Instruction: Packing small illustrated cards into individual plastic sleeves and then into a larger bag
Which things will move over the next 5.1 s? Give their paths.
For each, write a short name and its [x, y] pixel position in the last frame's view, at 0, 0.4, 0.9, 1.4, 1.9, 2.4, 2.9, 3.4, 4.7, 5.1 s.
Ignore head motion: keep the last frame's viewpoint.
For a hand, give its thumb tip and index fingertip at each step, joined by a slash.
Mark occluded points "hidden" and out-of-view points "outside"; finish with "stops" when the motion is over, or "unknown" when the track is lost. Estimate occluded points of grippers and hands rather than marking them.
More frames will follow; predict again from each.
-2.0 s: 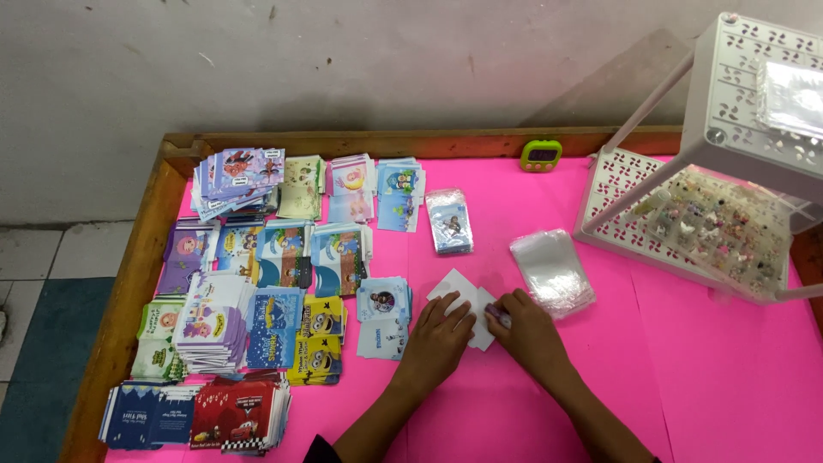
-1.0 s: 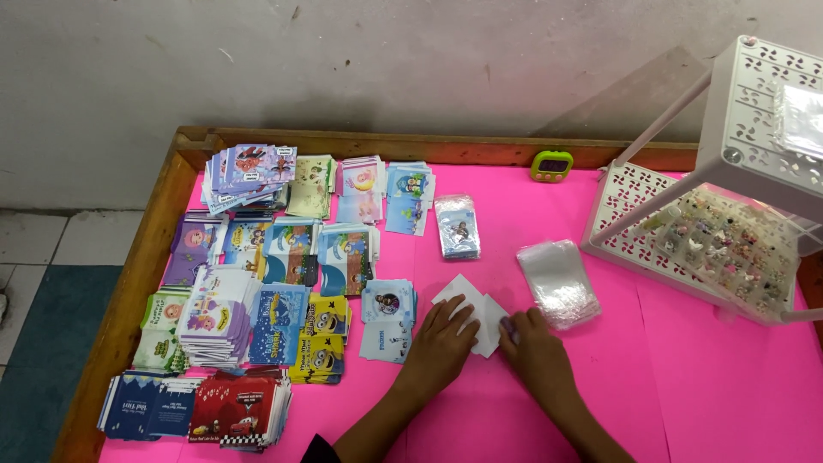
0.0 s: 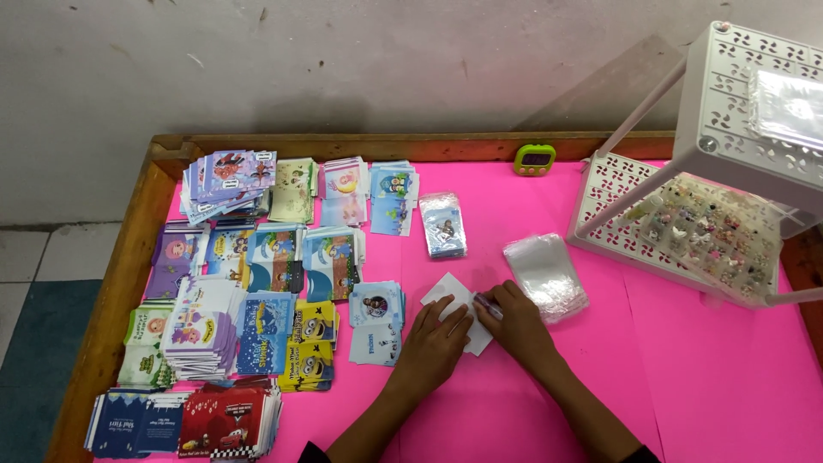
light blue Frozen card envelope with white inside: [463, 310] [460, 309] [466, 308] [467, 310] [462, 308] [469, 308] [469, 309] [482, 328] [476, 323] [475, 321]
small purple glue stick: [487, 306] [484, 304] [485, 357] [500, 339] [486, 304] [501, 335] [495, 349] [507, 271] [496, 248] [496, 248]
left hand: [466, 337]/[469, 314] [466, 335]/[469, 310] [462, 336]/[468, 314] [465, 335]/[470, 315] [465, 335]/[472, 313] [468, 335]/[471, 315] [468, 335]/[467, 310] [460, 351]/[485, 329] [454, 354]/[471, 330] [451, 360]/[471, 330]
right hand: [479, 312]/[486, 302] [474, 310]/[482, 302] [476, 365]/[484, 359] [489, 344]/[498, 339] [478, 307]/[483, 296] [496, 342]/[505, 333] [486, 353]/[494, 344] [507, 273]/[518, 260] [505, 339]/[506, 345] [470, 361]/[480, 379]

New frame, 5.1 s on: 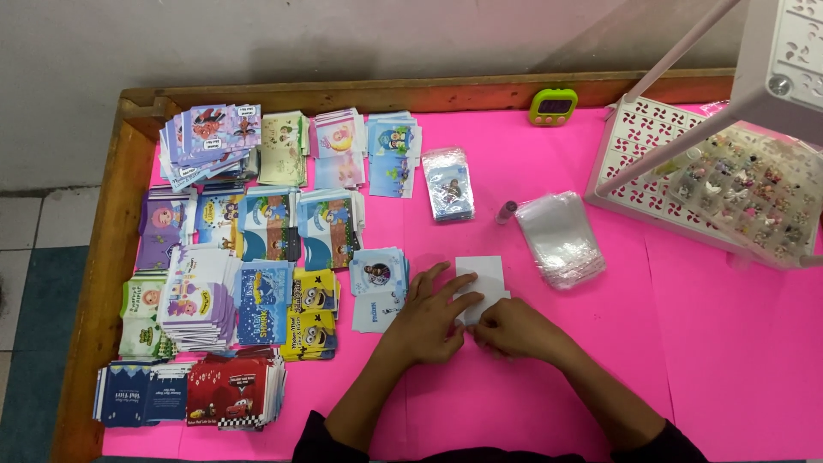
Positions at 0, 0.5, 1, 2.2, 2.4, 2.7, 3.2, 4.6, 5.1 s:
light blue Frozen card envelope with white inside: [482, 289] [483, 293] [483, 293] [484, 290] [483, 291] [485, 291] [483, 304] [484, 324] [486, 323]
left hand: [457, 330]/[478, 299] [455, 331]/[479, 301] [455, 330]/[478, 300] [455, 333]/[479, 298] [455, 330]/[479, 293] [460, 329]/[479, 296] [477, 315]/[476, 308] [488, 313]/[481, 302] [485, 313]/[485, 298]
right hand: [476, 330]/[487, 347] [494, 336]/[504, 350] [516, 336]/[525, 352] [480, 331]/[488, 347] [482, 332]/[490, 348] [515, 332]/[520, 349] [502, 316]/[501, 281] [487, 293]/[499, 312] [506, 306]/[519, 324]

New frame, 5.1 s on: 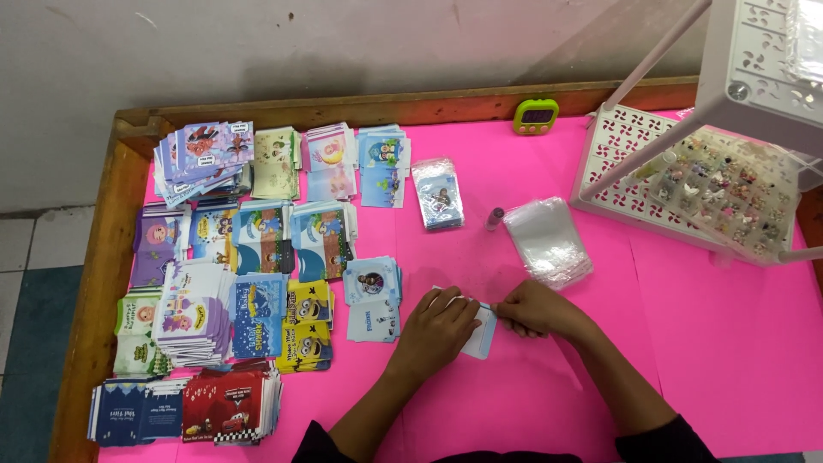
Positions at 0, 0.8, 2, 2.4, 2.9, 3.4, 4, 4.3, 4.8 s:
light blue Frozen card envelope with white inside: [477, 329] [478, 331] [475, 332] [475, 347] [469, 352] [471, 349] [472, 352] [466, 346] [467, 345]
left hand: [475, 318]/[476, 304] [472, 316]/[471, 304] [472, 315]/[472, 302] [470, 316]/[465, 313] [465, 311]/[463, 312] [464, 320]/[458, 319] [470, 318]/[466, 318] [463, 311]/[461, 311] [460, 305]/[460, 306]
right hand: [497, 312]/[510, 329] [494, 310]/[496, 298] [491, 315]/[495, 310] [481, 302]/[479, 292] [472, 309]/[469, 306] [479, 303]/[475, 312] [476, 305]/[475, 316] [480, 303]/[472, 306] [479, 313]/[474, 313]

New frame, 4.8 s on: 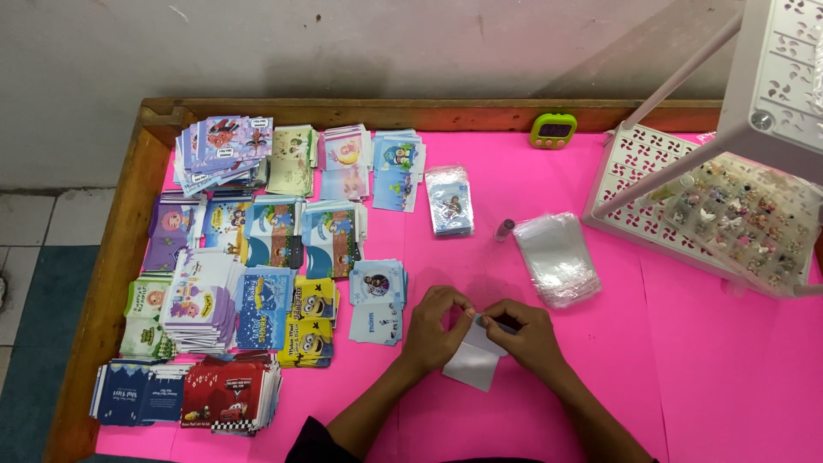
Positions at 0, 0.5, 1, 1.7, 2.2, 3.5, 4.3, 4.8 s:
light blue Frozen card envelope with white inside: [475, 352] [464, 340] [473, 322] [481, 295] [483, 292] [469, 299] [478, 336] [465, 329]
left hand: [470, 311]/[470, 312] [450, 296]/[452, 301] [456, 301]/[463, 291] [465, 303]/[469, 288] [469, 309]/[467, 289] [450, 303]/[454, 297] [474, 317]/[469, 314] [458, 308]/[456, 305]
right hand: [488, 321]/[483, 320] [499, 318]/[494, 315] [510, 301]/[502, 299] [495, 311]/[495, 303] [494, 306]/[507, 290] [533, 292]/[547, 264] [481, 323]/[476, 314] [482, 329]/[483, 329]

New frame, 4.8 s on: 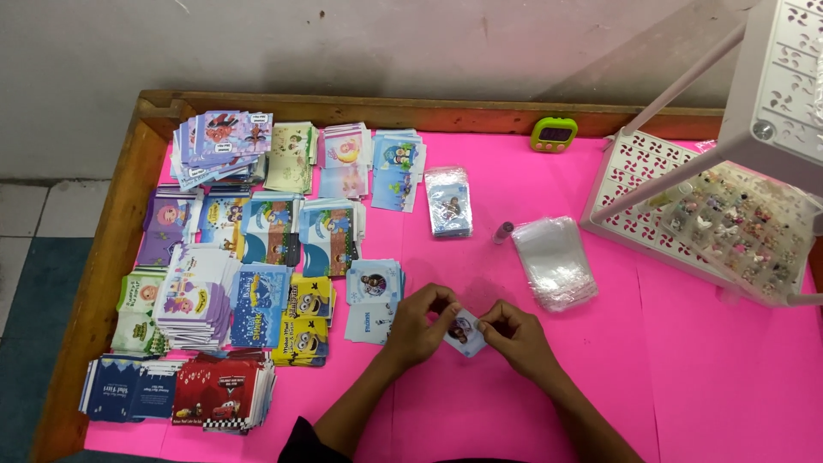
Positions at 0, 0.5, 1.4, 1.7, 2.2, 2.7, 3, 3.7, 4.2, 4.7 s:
light blue Frozen card envelope with white inside: [464, 331] [466, 315] [491, 300] [474, 286] [479, 336] [471, 344] [471, 340] [479, 344] [462, 323] [464, 317]
left hand: [458, 309]/[455, 306] [445, 292]/[446, 291] [469, 308]/[465, 291] [455, 298]/[449, 281] [474, 318]/[470, 317] [476, 318]/[474, 318] [470, 312]/[467, 314] [478, 320]/[476, 318] [451, 294]/[449, 297] [448, 288]/[451, 282]
right hand: [481, 330]/[481, 330] [480, 326]/[480, 311] [484, 322]/[500, 294] [513, 305]/[531, 278] [485, 320]/[483, 312] [480, 325]/[475, 321] [494, 323]/[492, 320] [479, 326]/[476, 328] [489, 333]/[489, 332] [531, 291]/[529, 299]

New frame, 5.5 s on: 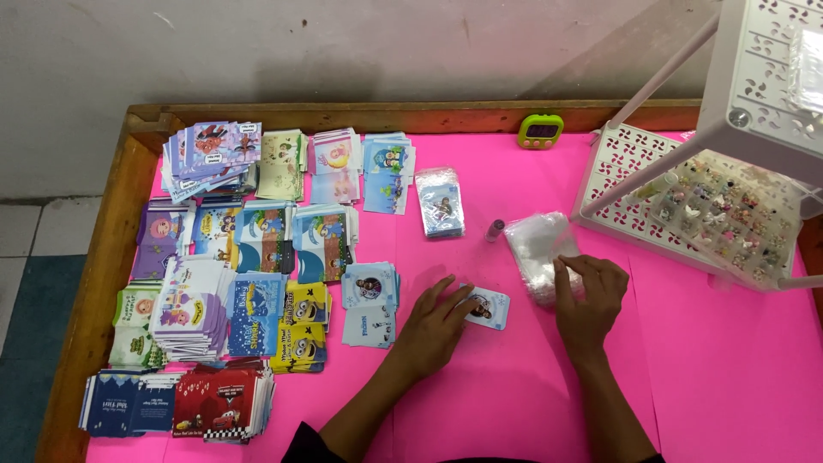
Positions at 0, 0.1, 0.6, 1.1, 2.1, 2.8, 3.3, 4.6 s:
light blue Frozen card envelope with white inside: [482, 307] [480, 309] [475, 313] [475, 316] [485, 307] [478, 312] [460, 302] [470, 294]
clear plastic sleeve: [545, 261] [538, 265] [479, 284] [453, 287] [440, 288] [459, 304] [465, 303] [478, 296]
left hand: [465, 320]/[478, 300] [478, 329]/[481, 302] [438, 298]/[450, 290] [430, 292]/[439, 286] [435, 296]/[445, 291] [455, 314]/[459, 297] [451, 309]/[441, 281] [442, 297]/[436, 277]
right hand: [558, 262]/[562, 261] [540, 277]/[545, 275] [494, 303]/[487, 284] [470, 319]/[475, 300] [490, 312]/[506, 287] [483, 320]/[499, 286] [483, 318]/[495, 286] [486, 312]/[502, 277]

